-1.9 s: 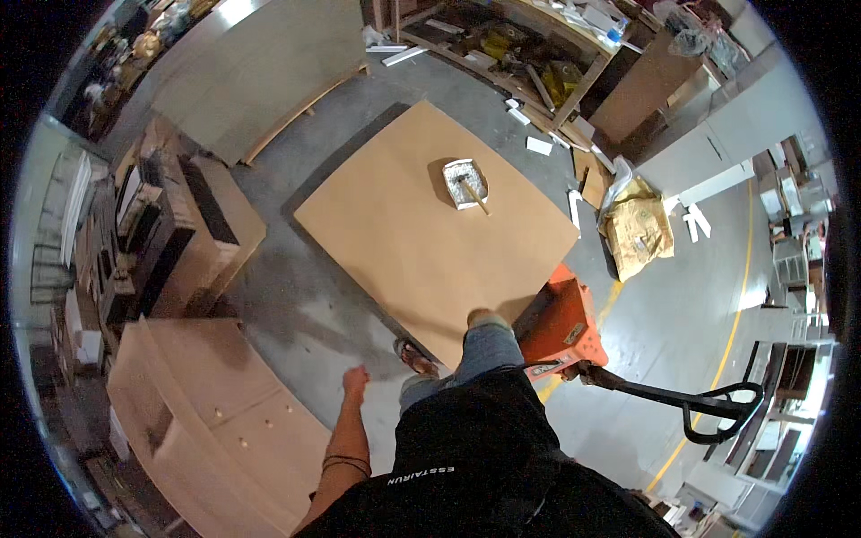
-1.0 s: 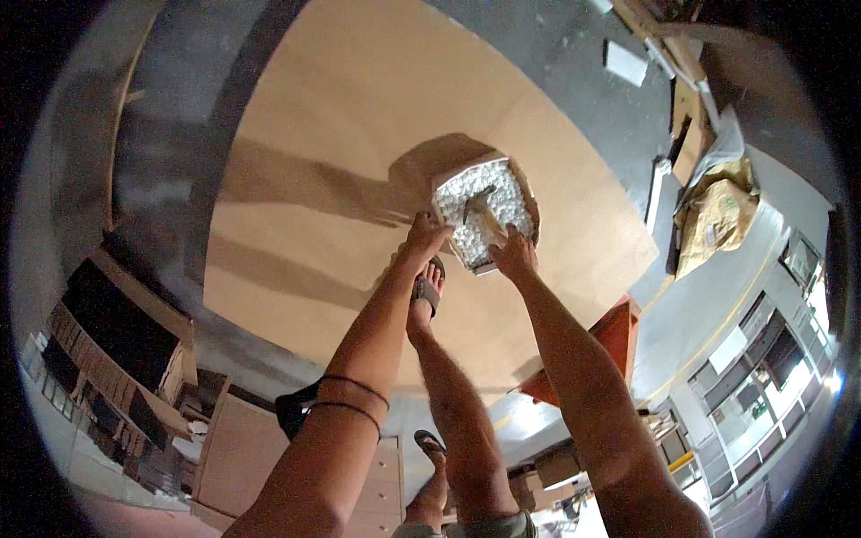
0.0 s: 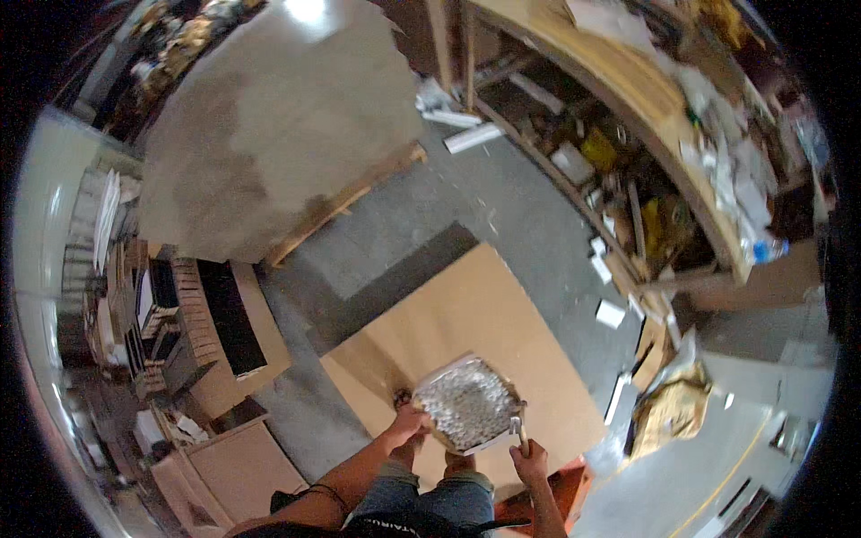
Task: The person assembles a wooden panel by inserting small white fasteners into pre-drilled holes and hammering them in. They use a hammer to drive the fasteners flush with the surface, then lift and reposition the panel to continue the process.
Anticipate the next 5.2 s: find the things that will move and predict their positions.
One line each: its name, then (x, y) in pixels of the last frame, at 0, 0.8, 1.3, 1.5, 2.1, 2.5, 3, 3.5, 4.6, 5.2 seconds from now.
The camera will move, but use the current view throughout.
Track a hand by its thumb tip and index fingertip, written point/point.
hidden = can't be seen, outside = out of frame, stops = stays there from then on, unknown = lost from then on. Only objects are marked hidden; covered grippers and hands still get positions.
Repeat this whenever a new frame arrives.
cardboard box of white fasteners: (467, 403) (304, 220) (284, 90) (276, 62) (274, 47) (278, 31) stops
wooden-handled claw hammer: (523, 443) (548, 337) (556, 268) (567, 236) (494, 39) (493, 4) outside stops
long grey-brown drilled wooden panel: (316, 182) (316, 182) (316, 182) (316, 182) (316, 182) (316, 182) (316, 182) (278, 143) (287, 147) (288, 150)
left hand: (427, 416)/(430, 415) (304, 277)/(307, 281) (273, 149)/(279, 147) (262, 111)/(268, 110) (266, 74)/(271, 76) (336, 32)/(325, 38) (384, 33)/(384, 32) (375, 31)/(379, 31) (368, 34)/(381, 47) (347, 44)/(366, 54)
right hand: (514, 448)/(521, 455) (532, 405)/(530, 414) (553, 276)/(546, 284) (557, 239)/(558, 248) (500, 59)/(512, 65) (502, 18)/(508, 17) (394, 43)/(403, 55) (407, 29)/(407, 34) (416, 27)/(421, 33) (415, 25)/(419, 32)

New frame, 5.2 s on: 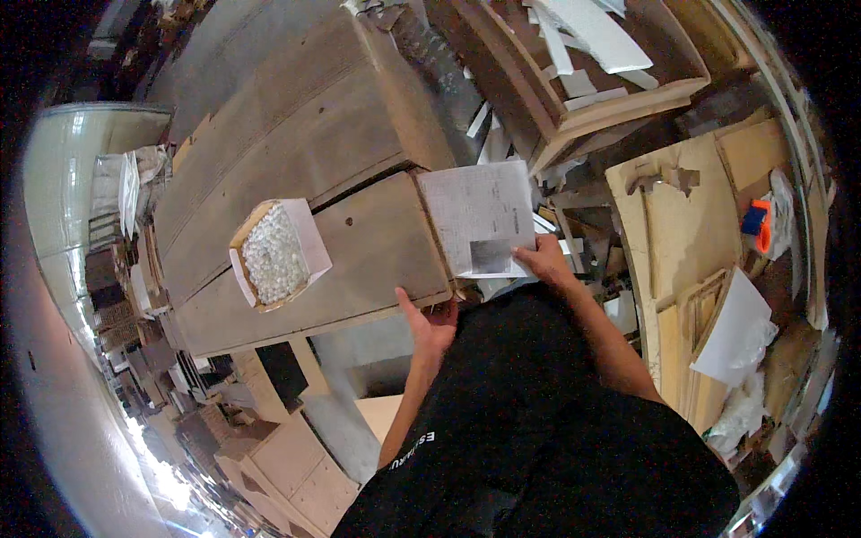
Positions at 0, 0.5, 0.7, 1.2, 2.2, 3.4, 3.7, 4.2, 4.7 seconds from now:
cardboard box of white fasteners: (277, 253) (277, 253) (277, 253) (277, 253) (281, 251) (259, 236) (237, 218) stops
wooden-handled claw hammer: (646, 215) (646, 215) (646, 215) (646, 215) (492, 323) (295, 230) (296, 190) (301, 206) (301, 206)
printed paper sheet: (478, 219) (678, 179) (737, 215) (712, 233) stops
long grey-brown drilled wooden panel: (330, 276) (316, 280) (317, 275) (324, 272) (293, 275) (293, 275) (293, 275) (298, 271) (303, 291)
left hand: (398, 290)/(426, 281) (394, 289)/(424, 282) (393, 285)/(421, 275) (418, 290)/(443, 286) (303, 247)/(283, 231) (247, 258)/(252, 254) (239, 231)/(245, 223) (227, 330)/(237, 327) (219, 345)/(234, 339)
right hand: (513, 250)/(516, 247) (684, 245)/(680, 242) (712, 267)/(709, 264) (665, 239)/(686, 246) (532, 316)/(546, 318) (368, 197)/(381, 179) (372, 157)/(377, 137) (510, 254)/(528, 239) (489, 300)/(513, 295)

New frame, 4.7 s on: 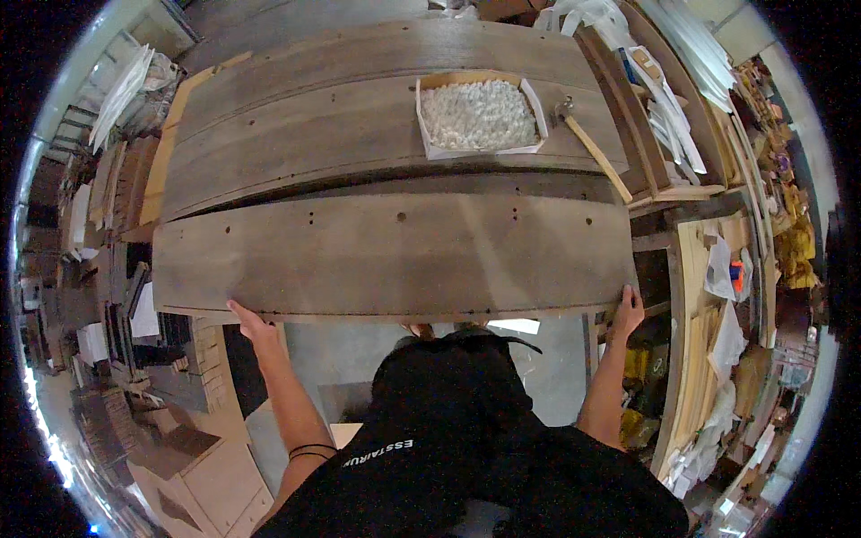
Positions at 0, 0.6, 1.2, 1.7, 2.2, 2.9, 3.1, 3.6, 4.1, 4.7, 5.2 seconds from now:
wooden-handled claw hammer: (592, 148) (592, 148) (592, 148) (592, 148) (592, 148) (591, 141) (586, 136) (634, 281) (603, 322) (630, 295) (628, 291)
long grey-brown drilled wooden panel: (401, 256) (403, 267) (394, 250) (410, 229) stops
long grey-brown drilled wooden panel: (401, 319) (408, 331) (381, 315) (419, 287) stops
long grey-brown drilled wooden panel: hidden hidden (393, 321) (417, 318) (399, 321) (402, 307) stops
handful of small white fasteners: hidden hidden hidden hidden hidden hidden hidden hidden (458, 88) (430, 103) (457, 113)
left hand: (227, 298)/(245, 299) (250, 322)/(254, 337) (252, 289)/(222, 313) (227, 327)/(237, 340) (233, 321)/(259, 332) (225, 303)/(213, 311) (225, 296)/(206, 303) (468, 123)/(464, 103) (465, 87)/(454, 83) (411, 88)/(417, 90) (451, 87)/(459, 91)
right hand: (629, 286)/(632, 289) (657, 282)/(655, 277) (658, 245)/(650, 263) (653, 249)/(643, 258) (657, 255)/(652, 274) (605, 169)/(617, 168) (603, 161)/(613, 161) (620, 317)/(613, 328) (593, 354)/(591, 361) (617, 328)/(609, 337) (617, 321)/(606, 332)

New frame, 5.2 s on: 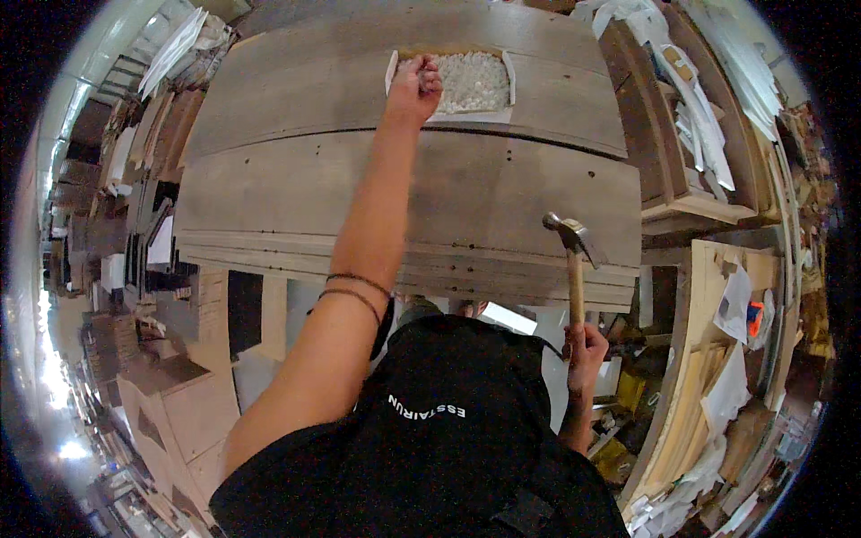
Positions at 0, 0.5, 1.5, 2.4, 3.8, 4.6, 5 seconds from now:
wooden-handled claw hammer: (576, 280) (550, 267) (505, 301) (528, 272) (508, 265) (504, 267) (533, 261)
handful of small white fasteners: (425, 81) (421, 259) (352, 311) (423, 247) (412, 282) (419, 285) (420, 286)
small white fastener: hidden hidden (368, 299) (426, 237) (455, 240) stops
small white fastener: hidden hidden hidden hidden hidden (429, 255) (471, 239)
left hand: (419, 56)/(427, 59) (421, 231)/(434, 234) (359, 293)/(368, 289) (426, 222)/(430, 226) (410, 259)/(417, 252) (422, 259)/(428, 249) (469, 237)/(472, 232)
right hand: (579, 323)/(568, 335) (556, 310)/(551, 324) (507, 342)/(502, 358) (535, 316)/(542, 323) (531, 295)/(545, 295) (532, 297)/(547, 297) (553, 293)/(562, 298)

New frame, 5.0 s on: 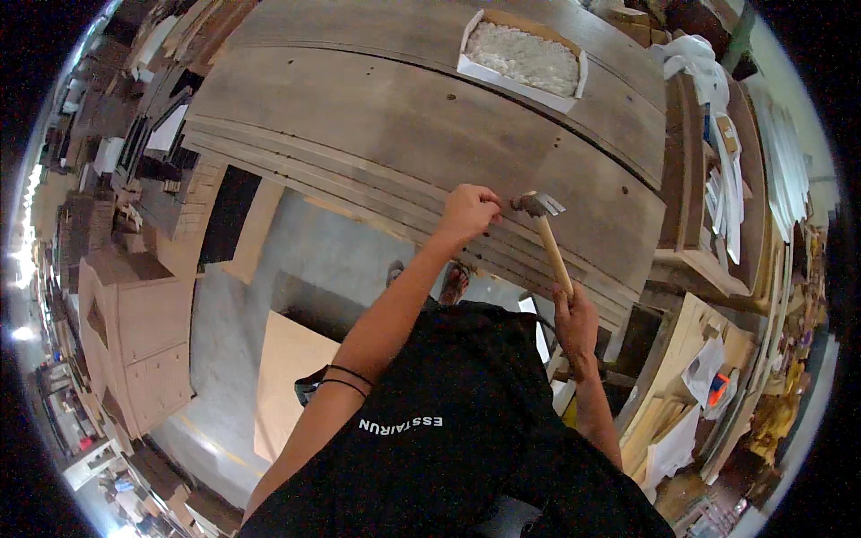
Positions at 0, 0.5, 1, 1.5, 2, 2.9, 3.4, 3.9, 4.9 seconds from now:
wooden-handled claw hammer: (552, 247) (548, 253) (535, 247) (530, 250) (528, 271) (530, 260) (519, 259) (512, 263) (546, 274)
handful of small white fasteners: (431, 235) (432, 237) (433, 238) (436, 245) hidden hidden (413, 250) (422, 256) hidden
small white fastener: hidden hidden hidden hidden hidden hidden hidden (425, 225) (485, 232)
left hand: (494, 204)/(497, 202) (499, 209)/(499, 205) (442, 217)/(446, 212) (448, 220)/(452, 223) (460, 221)/(465, 217) (461, 218)/(461, 214) (416, 232)/(415, 219) (423, 225)/(432, 233) (480, 227)/(483, 225)
right hand: (558, 287)/(562, 295) (553, 292)/(563, 304) (547, 286)/(561, 293) (545, 289)/(559, 298) (544, 310)/(553, 317) (543, 299)/(553, 305) (537, 297)/(552, 302) (529, 297)/(545, 304) (552, 312)/(557, 321)

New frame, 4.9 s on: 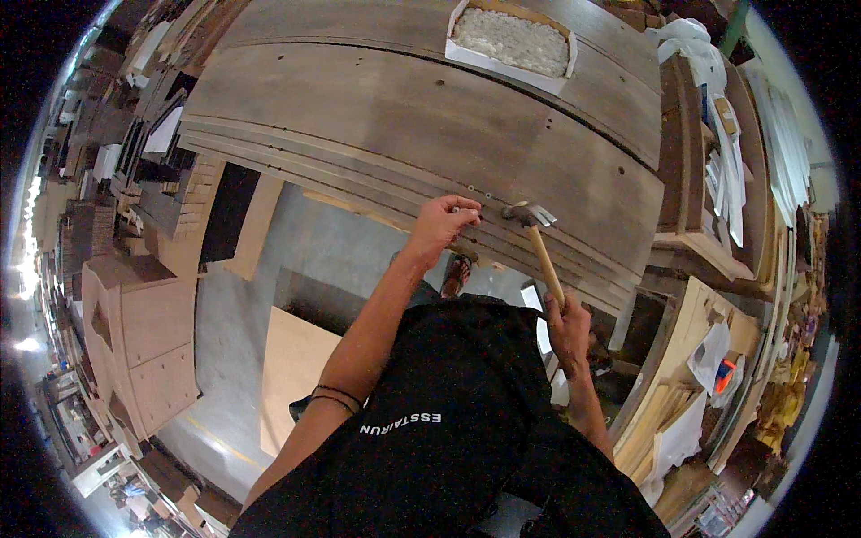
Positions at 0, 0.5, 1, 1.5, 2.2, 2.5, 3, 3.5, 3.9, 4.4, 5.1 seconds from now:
wooden-handled claw hammer: (543, 258) (534, 257) (551, 258) (519, 259) (524, 264) (522, 270) (517, 265) (512, 262) (516, 272) (559, 275) (539, 270)
handful of small white fasteners: hidden hidden hidden (417, 251) hidden hidden hidden (415, 258) (418, 255) (442, 257) hidden
small white fastener: hidden hidden hidden (433, 223) (452, 226) (460, 229) (457, 231) (457, 231) (457, 231) hidden hidden
left hand: (474, 211)/(477, 209) (483, 214)/(482, 211) (441, 209)/(450, 204) (433, 223)/(435, 226) (448, 225)/(452, 226) (458, 229)/(460, 228) (446, 231)/(451, 231) (425, 235)/(430, 236) (428, 235)/(432, 231) (455, 230)/(458, 228) (479, 238)/(476, 235)
right hand: (551, 296)/(557, 306) (544, 296)/(552, 305) (552, 293)/(558, 297) (534, 296)/(549, 300) (537, 301)/(550, 307) (535, 304)/(548, 311) (531, 302)/(544, 304) (527, 296)/(541, 295) (524, 301)/(541, 302) (549, 305)/(555, 309) (544, 293)/(551, 288)

